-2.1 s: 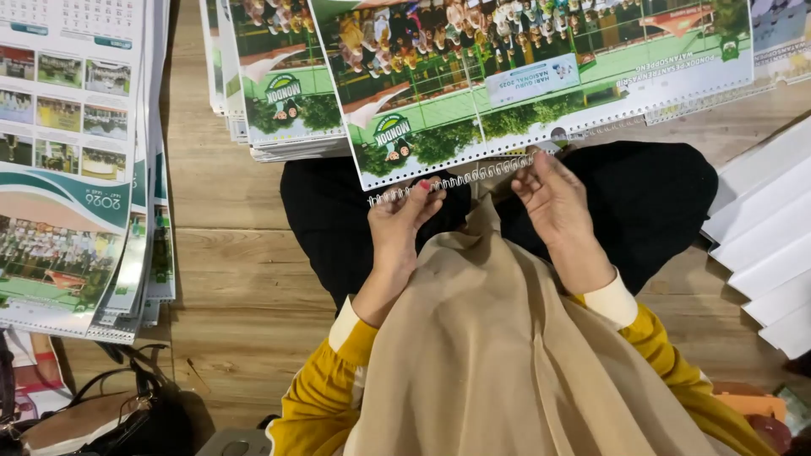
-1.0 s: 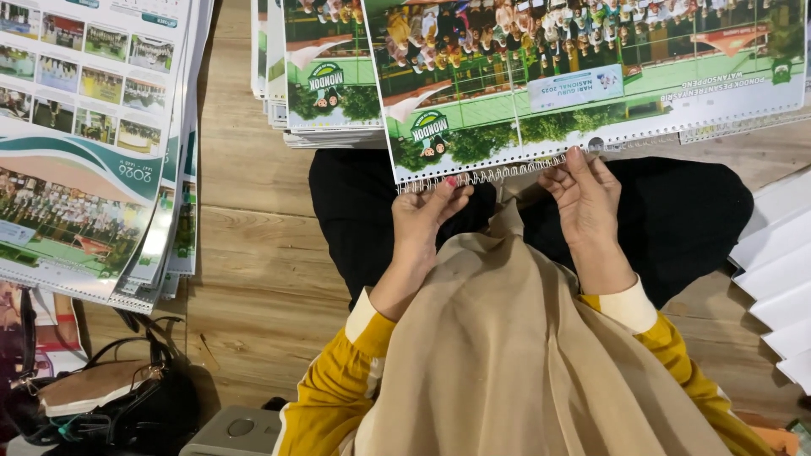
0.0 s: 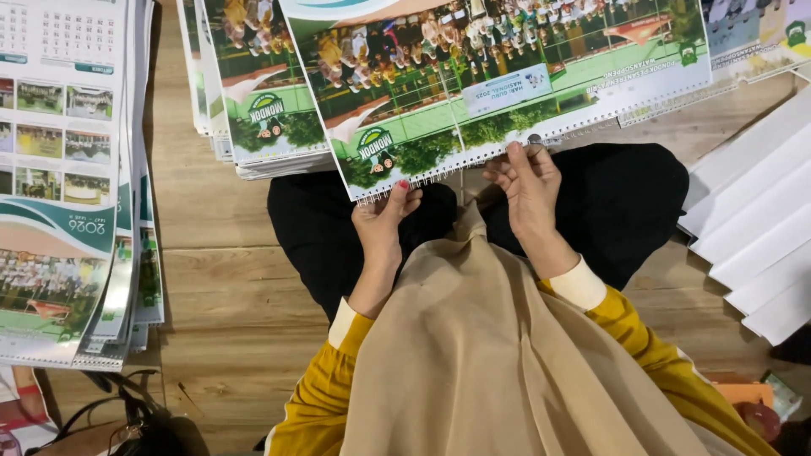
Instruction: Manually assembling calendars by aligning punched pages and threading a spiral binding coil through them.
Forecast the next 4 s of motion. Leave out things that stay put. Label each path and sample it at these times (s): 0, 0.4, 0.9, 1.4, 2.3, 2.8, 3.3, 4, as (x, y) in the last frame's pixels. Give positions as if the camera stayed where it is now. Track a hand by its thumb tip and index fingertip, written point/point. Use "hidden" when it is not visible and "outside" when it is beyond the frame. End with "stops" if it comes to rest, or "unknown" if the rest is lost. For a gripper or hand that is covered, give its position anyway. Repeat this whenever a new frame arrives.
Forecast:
left hand: (406, 184)/(405, 188) (406, 183)/(410, 190) (407, 182)/(410, 194) (405, 182)/(404, 199) (406, 182)/(408, 192) (405, 184)/(410, 192) (390, 186)/(387, 189) (372, 188)/(381, 190)
right hand: (514, 143)/(518, 154) (507, 148)/(510, 159) (501, 148)/(506, 162) (501, 153)/(505, 162) (501, 152)/(508, 163) (506, 148)/(505, 163) (507, 146)/(512, 159) (512, 142)/(517, 158)

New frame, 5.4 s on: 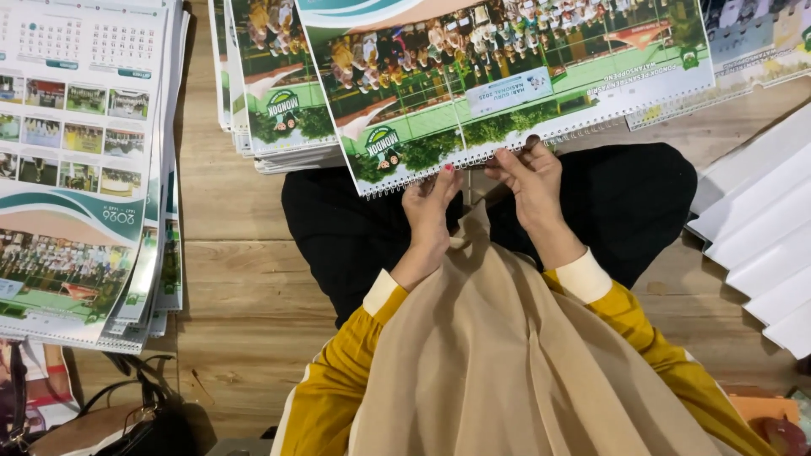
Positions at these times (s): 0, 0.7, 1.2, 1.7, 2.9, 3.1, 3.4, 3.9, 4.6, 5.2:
green 2026 wall calendar: (507, 73) (420, 73) (279, 155) (94, 262) (150, 238) stops
white wire binding coil: (445, 174) (321, 219) (258, 266) (169, 333) (188, 335) stops
green 2026 wall calendar: (276, 73) (276, 73) (276, 73) (441, 25) (460, 3) outside (458, 20) (456, 9) outside (444, 1)
left hand: (449, 168)/(437, 180) (346, 199)/(329, 202) unknown
right hand: (501, 149)/(517, 155) (587, 170)/(594, 148) (503, 159)/(495, 149) (580, 82)/(579, 70) (653, 1)/(660, 10) (647, 29)/(668, 22) (666, 58)/(648, 60) (697, 22)/outside (617, 42)/(626, 29) (607, 61)/(622, 51)

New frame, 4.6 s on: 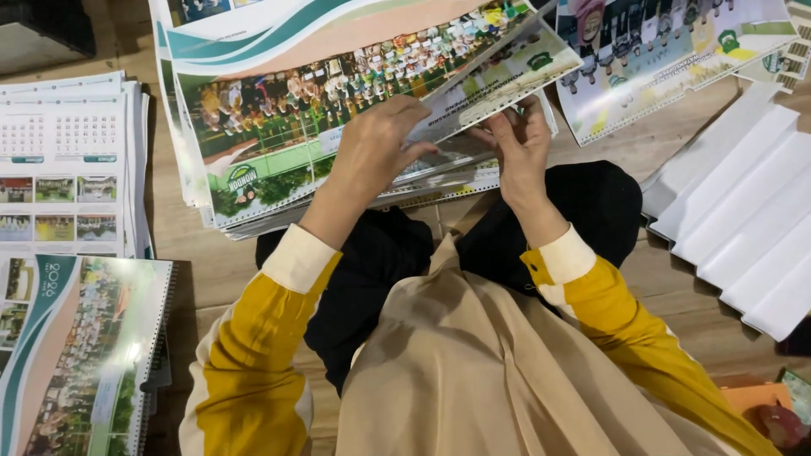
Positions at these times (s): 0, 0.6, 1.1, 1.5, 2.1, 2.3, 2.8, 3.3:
green 2026 wall calendar: (348, 82) (341, 85) (336, 83) (340, 82) (342, 81) (310, 85) (305, 80) (352, 77)
left hand: (430, 145)/(427, 114) (433, 150)/(427, 110) (419, 102)/(412, 104) (440, 146)/(446, 109) (437, 133)/(439, 122) (421, 93)/(411, 94) (443, 99)/(402, 104) outside
right hand: (495, 111)/(504, 97) (496, 124)/(511, 110) (496, 141)/(511, 159) (493, 135)/(506, 145) (494, 137)/(507, 135) (523, 146)/(591, 129) (520, 87)/(487, 78) (537, 94)/(536, 94)

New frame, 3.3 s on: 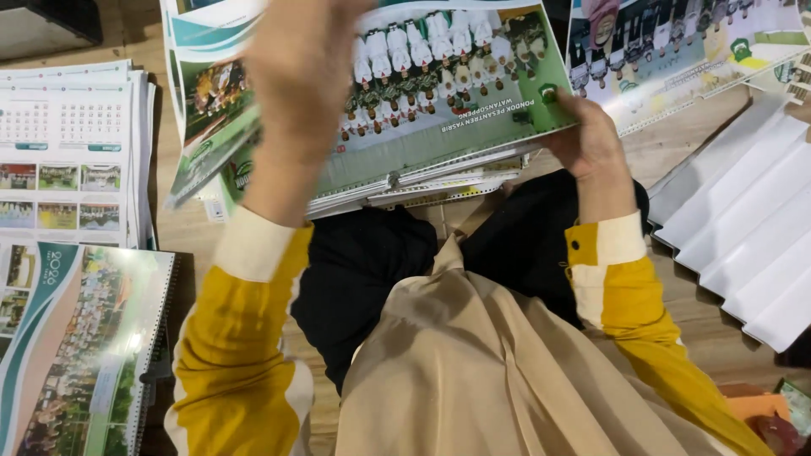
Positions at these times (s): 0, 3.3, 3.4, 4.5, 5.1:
green 2026 wall calendar: (367, 70) (377, 120) (379, 126) (402, 120) (379, 134)
left hand: outside (194, 132)/(133, 96) (240, 154)/(207, 140) (419, 231)/(427, 229) (413, 219)/(419, 223)
right hand: (552, 93)/(551, 93) (570, 76)/(596, 29) (539, 102)/(553, 73) (794, 193)/(791, 186) (559, 165)/(567, 146)

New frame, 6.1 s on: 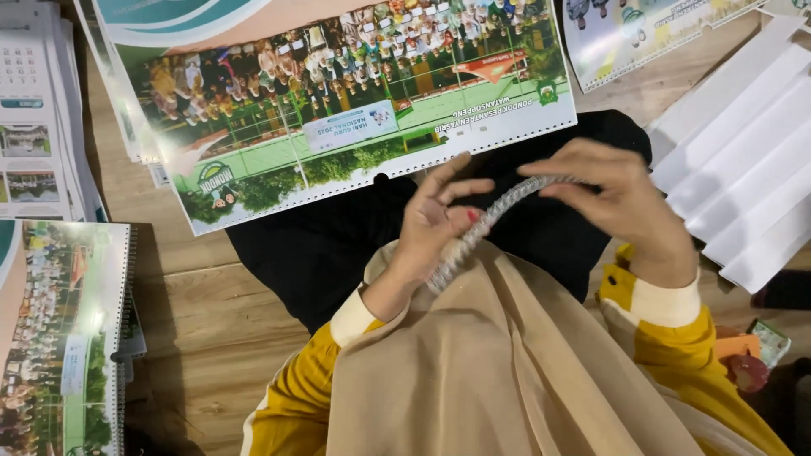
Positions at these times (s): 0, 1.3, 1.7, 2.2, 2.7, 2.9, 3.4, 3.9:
green 2026 wall calendar: (342, 82) (345, 83) (347, 83) (335, 73) (333, 73) (327, 69) (333, 71) (337, 72)
white wire binding coil: (492, 213) (489, 158) (489, 156) stops
left hand: (471, 211)/(467, 167) (433, 175)/(433, 182) (431, 168)/(430, 177) (431, 167)/(428, 174) (428, 169)/(424, 173) (427, 170)/(422, 180) (429, 166)/(423, 175) (421, 171)/(417, 178)
right hand: (546, 186)/(531, 161) (558, 145)/(557, 138) (554, 138)/(557, 135) (555, 132)/(560, 133) (552, 130)/(555, 131) (544, 129)/(546, 132) stops

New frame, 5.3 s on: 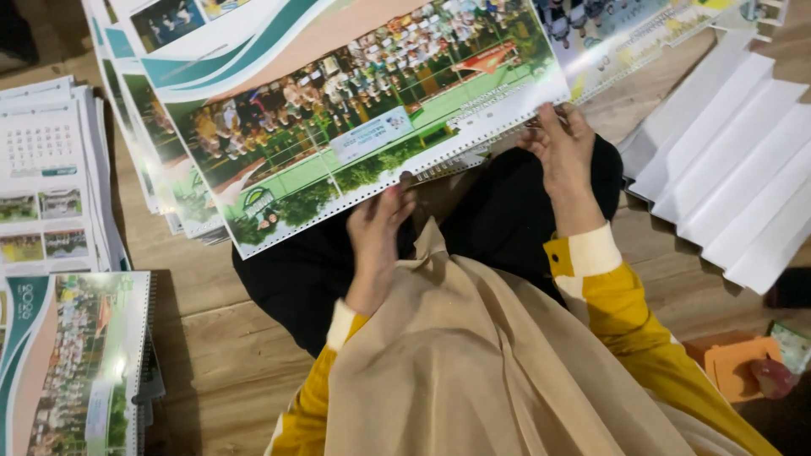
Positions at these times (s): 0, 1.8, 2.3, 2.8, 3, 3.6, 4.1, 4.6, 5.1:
green 2026 wall calendar: (342, 91) outside outside outside outside outside (350, 58) outside outside
white wire binding coil: (489, 139) (582, 154) (582, 154) (582, 154) (582, 154) (525, 137) (503, 130) (475, 149) (476, 150)
right hand: (547, 106)/(552, 103) (524, 140)/(521, 147) unknown

